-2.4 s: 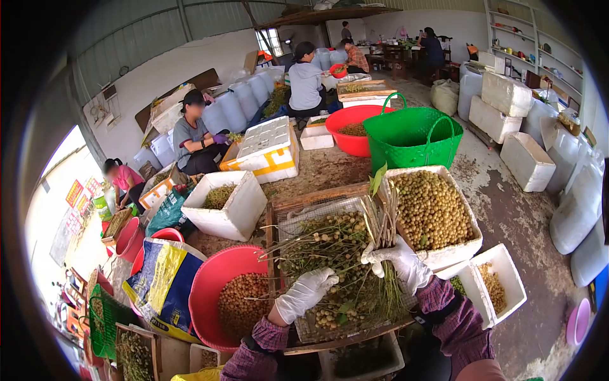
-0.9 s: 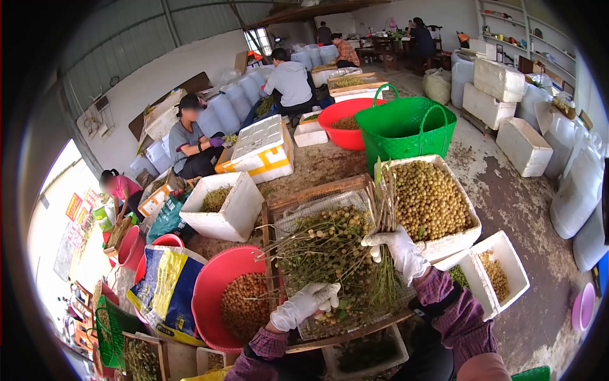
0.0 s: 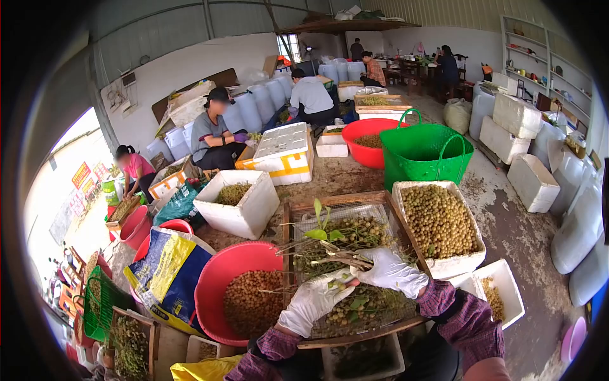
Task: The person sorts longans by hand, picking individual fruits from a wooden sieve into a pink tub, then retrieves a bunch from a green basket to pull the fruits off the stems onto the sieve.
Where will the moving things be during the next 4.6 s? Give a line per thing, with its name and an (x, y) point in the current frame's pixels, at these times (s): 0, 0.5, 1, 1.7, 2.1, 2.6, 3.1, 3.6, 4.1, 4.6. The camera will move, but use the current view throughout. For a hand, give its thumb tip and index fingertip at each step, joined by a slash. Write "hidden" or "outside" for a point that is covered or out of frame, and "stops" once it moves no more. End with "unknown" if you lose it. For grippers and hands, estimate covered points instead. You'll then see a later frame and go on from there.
bundle of stripped longan stems with leafy tip: (360, 262) (334, 274) (347, 257) (398, 245) (380, 238) (431, 216) outside outside hidden hidden
yellow woven sack: (205, 370) (205, 370) (205, 370) (205, 370) (205, 370) (205, 370) outside outside outside outside
left hand: (333, 282)/(347, 272) (338, 281)/(346, 276) (341, 272)/(344, 272) (321, 275)/(324, 273) (455, 286)/(460, 266) (181, 373)/(189, 346) outside outside outside outside
right hand: (354, 273)/(353, 258) (340, 286)/(341, 272) (344, 266)/(349, 257) (383, 254)/(380, 246) (368, 249)/(374, 247) (424, 200)/(423, 191) outside outside outside outside

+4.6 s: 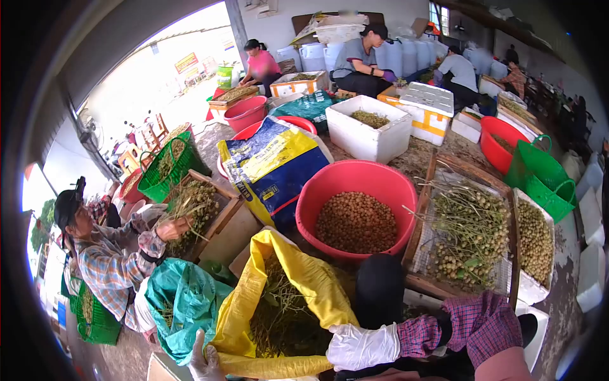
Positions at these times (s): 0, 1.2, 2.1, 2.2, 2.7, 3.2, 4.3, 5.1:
yellow woven sack: (281, 310) (308, 266) stops
bunch of longan stems with long woody stalk: hidden (531, 207) (528, 223) (528, 223) (534, 225) (540, 222) (534, 226) (548, 233)
left hand: (211, 345)/(202, 332) (511, 235)/(510, 222) (512, 223)/(511, 215) (518, 221)/(518, 211) (519, 228)/(517, 217) (505, 241)/(503, 245) (512, 256)/(506, 270) (472, 272)/(478, 267)
right hand: (335, 370)/(339, 357) (536, 199)/(528, 194) (519, 215)/(514, 211) (524, 213)/(515, 222) (536, 212)/(521, 217) (545, 212)/(535, 215) (540, 216)/(526, 217) (550, 221)/(541, 222)

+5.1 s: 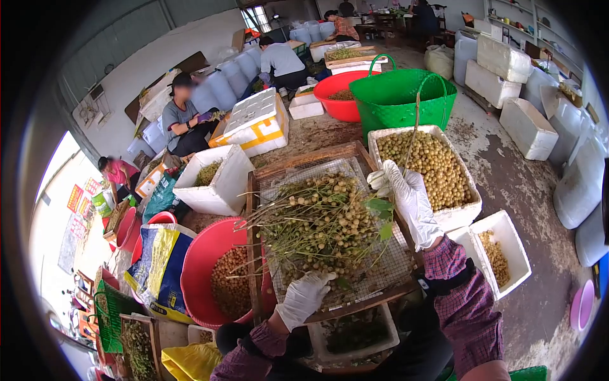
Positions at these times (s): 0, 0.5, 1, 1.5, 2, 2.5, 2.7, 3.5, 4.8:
bunch of longan stems with long woody stalk: (396, 183) (346, 217) (326, 199) (358, 190) (335, 216) (354, 210) (357, 205) (369, 206) (366, 208)
left hand: (328, 287)/(334, 277) (322, 296)/(323, 293) (318, 301)/(320, 293) (345, 338)/(353, 329) (335, 253)/(324, 233) (333, 252)/(328, 254) (326, 252)/(327, 253) (337, 239)/(337, 223) (313, 277)/(303, 271)
right hand: (386, 167)/(374, 177) (349, 225)/(349, 220) (316, 204)/(324, 197) (338, 192)/(332, 199) (317, 226)/(318, 233) (338, 209)/(337, 216) (346, 202)/(344, 210) (350, 215)/(346, 217) (353, 204)/(350, 210)

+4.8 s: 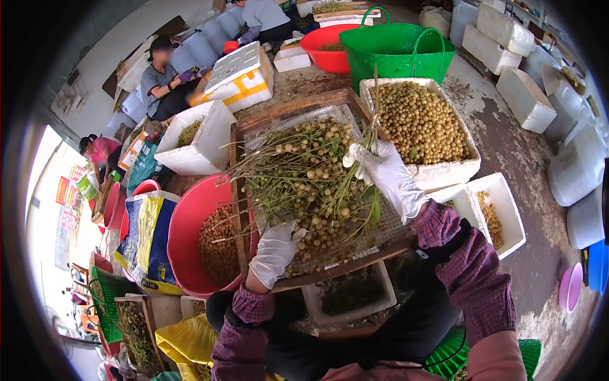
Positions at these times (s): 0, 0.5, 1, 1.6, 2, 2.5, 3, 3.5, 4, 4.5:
bunch of longan stems with long woody stalk: (366, 152) (402, 135) (427, 139) (416, 135) (417, 138) (418, 137) (422, 143) (414, 143) (430, 134) (497, 124)
left hand: (305, 232)/(293, 227) (356, 312)/(352, 313) (329, 299)/(326, 297) (334, 306)/(329, 306) (351, 293)/(345, 305) (339, 293)/(338, 293) (332, 302)/(330, 297) (332, 298)/(328, 296) (354, 279)/(355, 286) (446, 228)/(449, 214)
right hand: (351, 147)/(347, 155) (387, 132)/(382, 137) (410, 139)/(405, 143) (396, 139)/(393, 143) (398, 140)/(398, 147) (397, 139)/(399, 147) (405, 145)/(402, 145) (395, 148)/(394, 148) (411, 138)/(410, 142) (496, 114)/(478, 116)

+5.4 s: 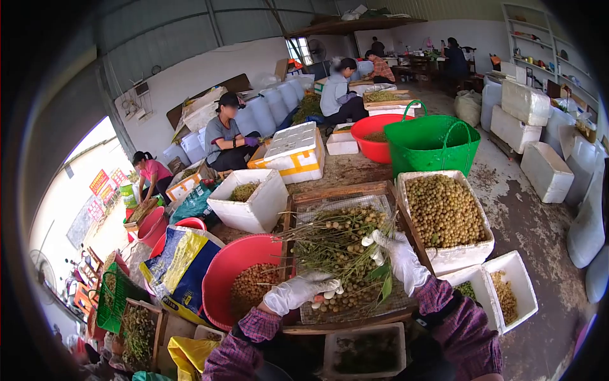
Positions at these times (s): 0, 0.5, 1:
bunch of longan stems with long woody stalk: (383, 238) (398, 229) (386, 230)
left hand: (334, 284)/(337, 291) (263, 274)/(257, 261) (335, 276)/(339, 276)
right hand: (375, 234)/(370, 240) (401, 212)/(392, 222) (382, 221)/(375, 230)

